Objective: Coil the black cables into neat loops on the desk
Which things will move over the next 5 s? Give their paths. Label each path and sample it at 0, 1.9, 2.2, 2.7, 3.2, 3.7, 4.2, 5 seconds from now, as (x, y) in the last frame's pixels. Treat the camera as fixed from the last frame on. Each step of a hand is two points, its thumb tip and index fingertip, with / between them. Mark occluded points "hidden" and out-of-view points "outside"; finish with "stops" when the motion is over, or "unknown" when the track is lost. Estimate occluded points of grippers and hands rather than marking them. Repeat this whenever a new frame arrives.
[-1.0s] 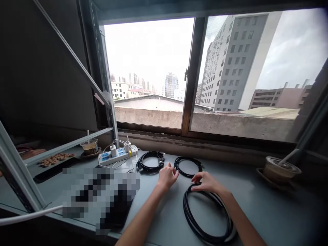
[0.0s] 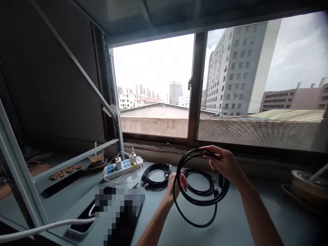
black coiled cable: (201, 183) (222, 152) (194, 150) (176, 145) (190, 153) (189, 149) (200, 141) (212, 157)
right hand: (205, 156)/(200, 150) (215, 140)/(201, 143) (197, 152)/(194, 153) (223, 137)/(216, 138) (253, 142)/(251, 128) (245, 142)/(239, 128) (215, 142)/(216, 129) (208, 146)/(206, 134)

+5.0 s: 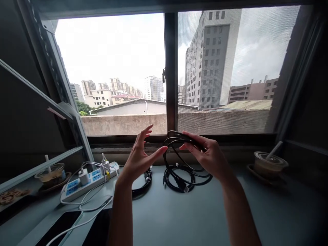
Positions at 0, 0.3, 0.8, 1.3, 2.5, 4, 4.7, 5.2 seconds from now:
black coiled cable: (188, 157) (185, 159) (167, 148) (167, 155) (172, 153) (172, 153) (171, 156) (175, 159)
left hand: (164, 148)/(154, 127) (176, 143)/(174, 142) (158, 138)/(152, 152) (189, 159)/(195, 182) (166, 142)/(163, 148) (171, 137)/(160, 153) (161, 133)/(154, 149) (169, 138)/(167, 148)
right hand: (184, 144)/(181, 131) (185, 141)/(181, 132) (179, 140)/(189, 152) (179, 142)/(187, 157) (187, 136)/(186, 126) (192, 133)/(193, 132) (186, 137)/(183, 127) (180, 141)/(180, 140)

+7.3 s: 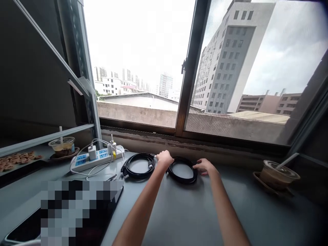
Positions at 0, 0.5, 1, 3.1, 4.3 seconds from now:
black coiled cable: (183, 169) (174, 167) stops
left hand: (174, 158)/(169, 156) (209, 159)/(206, 153) (193, 188)/(192, 184) (155, 166)/(155, 165) (152, 171)/(151, 168)

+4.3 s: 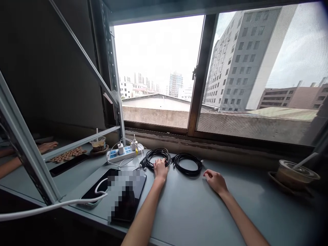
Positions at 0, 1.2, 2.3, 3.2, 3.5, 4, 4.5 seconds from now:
black coiled cable: (156, 158) (171, 125) (215, 144) (204, 142) (214, 143) (217, 151) (194, 154)
left hand: (167, 164)/(166, 162) (169, 110)/(172, 132) (196, 128)/(194, 133) (161, 122)/(158, 133) (160, 126)/(160, 131) (198, 151)/(195, 152) (185, 123)/(180, 135)
right hand: (205, 173)/(205, 177) (185, 128)/(177, 129) (210, 131)/(198, 134) (262, 125)/(254, 123) (276, 130)/(269, 128) (256, 123)/(235, 124) (212, 149)/(195, 148)

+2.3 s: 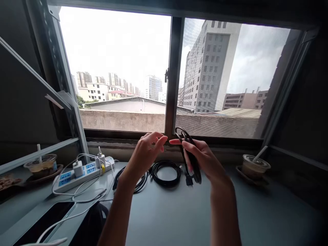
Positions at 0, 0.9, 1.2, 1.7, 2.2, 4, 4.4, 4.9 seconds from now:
black coiled cable: (189, 156) (179, 153) (189, 154) (192, 166) (169, 171) (179, 154) (171, 157) (149, 165)
left hand: (167, 139)/(167, 144) (126, 133)/(125, 147) (128, 137)/(128, 143) (172, 165)/(169, 167) (156, 133)/(152, 147) (137, 145)/(136, 144) (132, 135)/(133, 138) (124, 130)/(126, 139)
right hand: (182, 142)/(170, 145) (230, 130)/(223, 128) (242, 134)/(235, 133) (225, 131)/(206, 133) (185, 166)/(167, 164) (227, 131)/(226, 127) (227, 133)/(218, 135) (167, 140)/(159, 142)

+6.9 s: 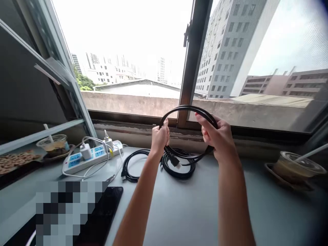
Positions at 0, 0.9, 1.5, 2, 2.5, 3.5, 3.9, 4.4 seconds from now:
black coiled cable: (188, 133) (203, 116) (183, 123) (198, 126) (190, 123) (186, 128) (175, 132) (168, 130)
left hand: (169, 117)/(165, 132) (179, 111)/(183, 122) (163, 107)/(166, 112) (173, 125)/(172, 127) (158, 111)/(142, 147) (146, 104)/(140, 138) (151, 107)/(152, 127) (146, 97)/(150, 119)
right hand: (196, 115)/(195, 118) (228, 115)/(231, 99) (194, 115)/(200, 100) (244, 107)/(240, 96) (226, 110)/(201, 111) (201, 114)/(201, 134) (172, 131)/(177, 127) (183, 121)/(184, 113)

